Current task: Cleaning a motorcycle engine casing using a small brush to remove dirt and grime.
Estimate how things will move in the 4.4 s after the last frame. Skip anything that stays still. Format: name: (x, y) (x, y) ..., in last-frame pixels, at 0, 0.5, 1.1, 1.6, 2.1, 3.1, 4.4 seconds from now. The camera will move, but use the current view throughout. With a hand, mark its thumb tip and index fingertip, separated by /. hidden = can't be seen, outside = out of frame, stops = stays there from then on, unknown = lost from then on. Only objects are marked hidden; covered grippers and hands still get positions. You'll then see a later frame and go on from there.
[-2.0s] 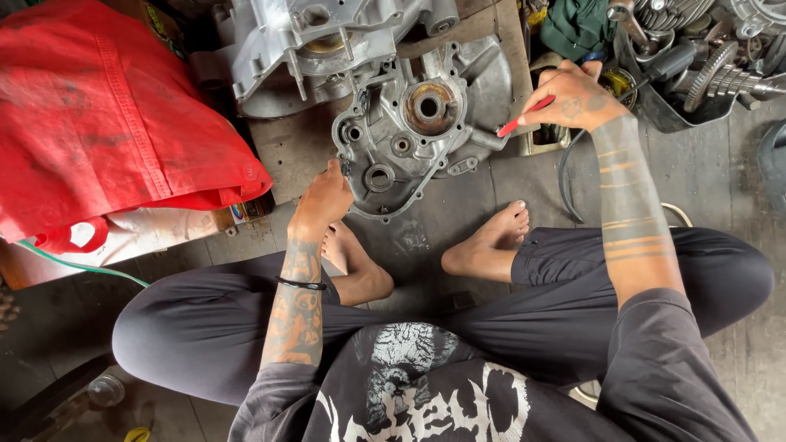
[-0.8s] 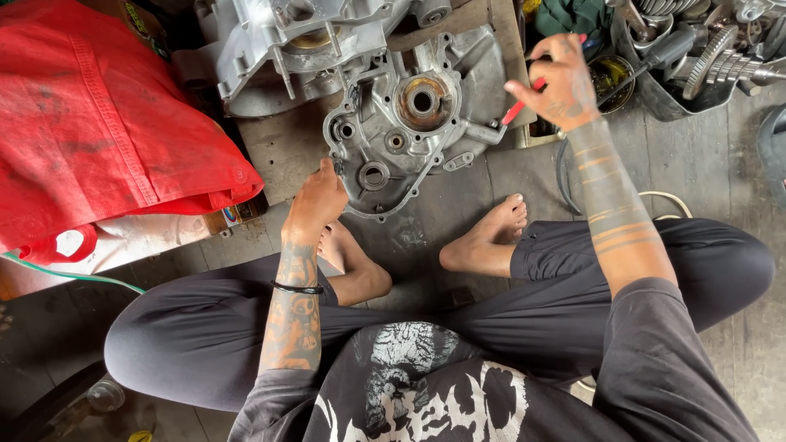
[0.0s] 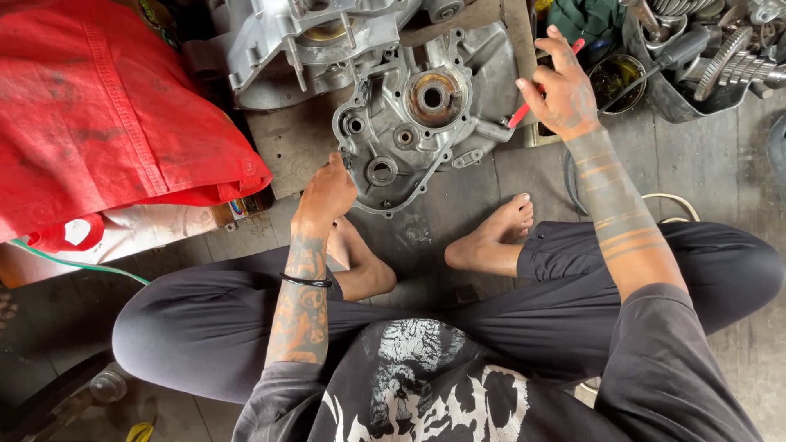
red toothbrush: (543, 86) (553, 79) (539, 83) (551, 83) (547, 91) (504, 117) (521, 82)
right hand: (521, 80)/(541, 92) (532, 67)/(555, 82) (514, 82)/(538, 93) (529, 71)/(550, 86) (551, 64)/(567, 85) (509, 122)/(505, 114) (528, 89)/(526, 83)

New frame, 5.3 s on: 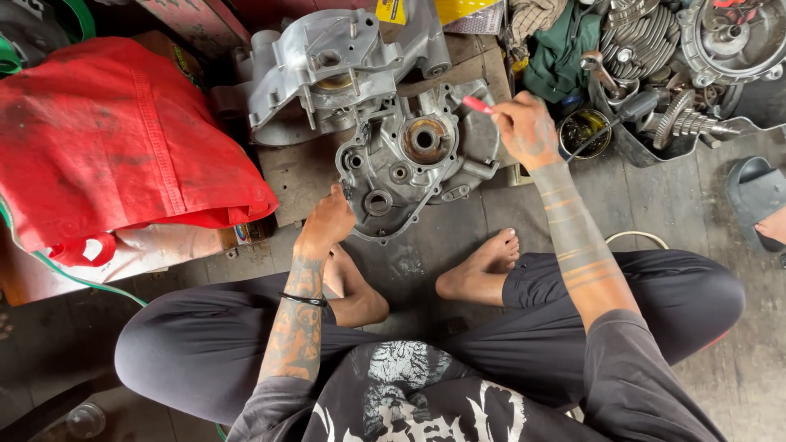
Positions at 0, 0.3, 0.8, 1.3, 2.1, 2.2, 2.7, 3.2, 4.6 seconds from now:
red toothbrush: (484, 108) (471, 117) (486, 95) (516, 90) (531, 126) (505, 145) (484, 161) (497, 162) (500, 155)
right hand: (496, 117)/(493, 114) (485, 126)/(480, 130) (496, 110)/(491, 106) (525, 104)/(524, 97) (541, 135)/(542, 131) (516, 149)/(516, 147) (494, 163)/(496, 159) (505, 164)/(516, 158) (509, 160)/(519, 156)

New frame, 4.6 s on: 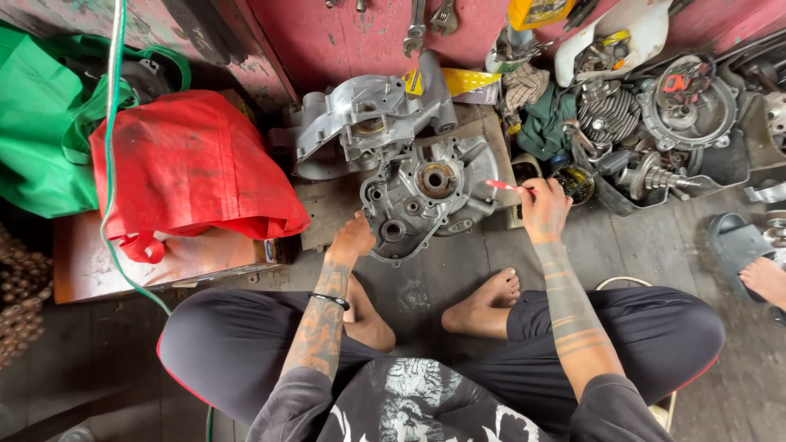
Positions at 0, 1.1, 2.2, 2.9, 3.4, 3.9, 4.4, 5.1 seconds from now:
red toothbrush: (507, 187) (453, 224) (474, 205) (473, 194) (435, 235) (460, 209) (459, 211) (444, 230)
right hand: (515, 191)/(524, 187) (460, 222)/(464, 221) (485, 206)/(492, 205) (484, 196)/(491, 195) (443, 235)/(448, 231) (469, 207)/(472, 205) (469, 210)/(473, 209) (454, 230)/(457, 227)

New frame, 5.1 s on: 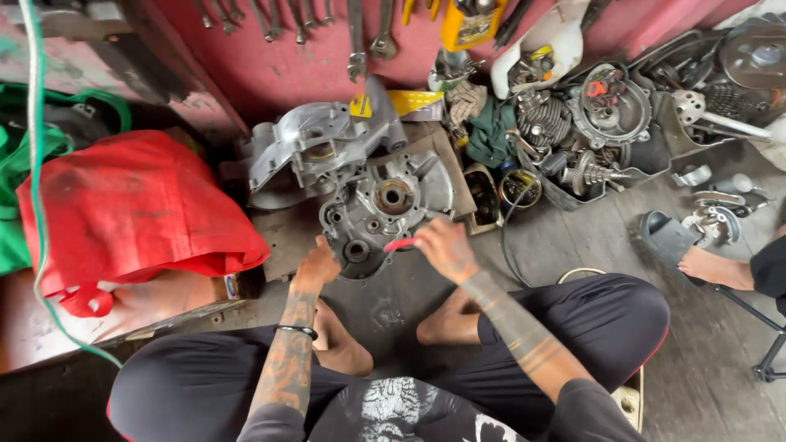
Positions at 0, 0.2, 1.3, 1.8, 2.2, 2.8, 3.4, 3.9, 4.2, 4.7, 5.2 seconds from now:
red toothbrush: (407, 243) (423, 218) (410, 239) (437, 218) (433, 222) (410, 241) (412, 229) (404, 247) (409, 234) (403, 249) (406, 246)
right hand: (416, 242)/(419, 239) (428, 223)/(430, 221) (420, 238)/(424, 238) (444, 222)/(450, 221) (437, 232)/(442, 231) (420, 241)/(424, 239) (423, 232)/(428, 229) (412, 247)/(416, 245) (420, 233)/(424, 232) (411, 247)/(416, 246) (414, 244)/(420, 244)

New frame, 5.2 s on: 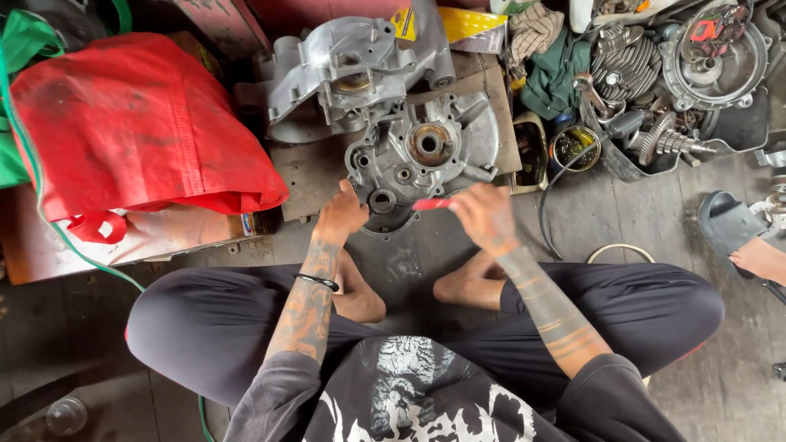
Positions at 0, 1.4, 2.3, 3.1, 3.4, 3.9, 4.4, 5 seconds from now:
red toothbrush: (438, 204) (444, 196) (534, 154) (529, 173) (557, 180) (589, 135) (579, 86) (508, 57)
grey metal engine casing half: (420, 161) (425, 162) (433, 167) (439, 178) (458, 173) (486, 172) (470, 157) (443, 145)
left hand: (362, 204)/(342, 183) (366, 206)/(346, 185) (360, 198)/(340, 172) (367, 221)/(358, 186) (381, 210)/(370, 183) (393, 222)/(406, 203) (392, 194)/(395, 189) (396, 201)/(387, 187)
right hand: (448, 203)/(454, 203) (454, 195)/(458, 195) (536, 162)/(529, 174) (496, 184)/(503, 190) (536, 176)/(531, 187) (538, 139)/(551, 141) (545, 96)/(546, 91) (482, 55)/(488, 47)

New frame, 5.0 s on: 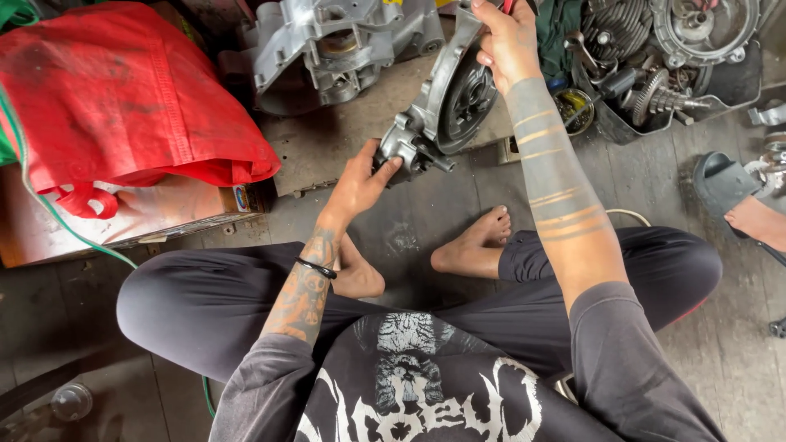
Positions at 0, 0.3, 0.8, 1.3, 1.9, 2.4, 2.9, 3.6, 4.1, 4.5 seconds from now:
red toothbrush: (508, 6) outside outside outside (475, 4) (526, 90) (576, 50) (534, 64) (474, 89) (476, 68)
grey metal engine casing half: (442, 104) (435, 100) (397, 87) (390, 90) (389, 91) (387, 89) (383, 116) (402, 71) (397, 74) (396, 65)
left hand: (396, 163)/(386, 151) (396, 171)/(381, 166) (333, 136)/(325, 134) (318, 119)/(293, 93) (335, 129)/(286, 89) (340, 142)/(271, 90) (291, 175)/(269, 102) (338, 120)/(321, 75) (337, 119)/(312, 74) (345, 115)/(307, 75)
right hand: (482, 4)/outside (465, 6)/(475, 2) (450, 13)/(457, 18) (437, 11)/(432, 17) (459, 18)/(462, 33) (547, 105)/(537, 120) (602, 61)/(612, 53) (545, 73)/(540, 81) (486, 96)/(487, 101) (490, 81)/(488, 83)

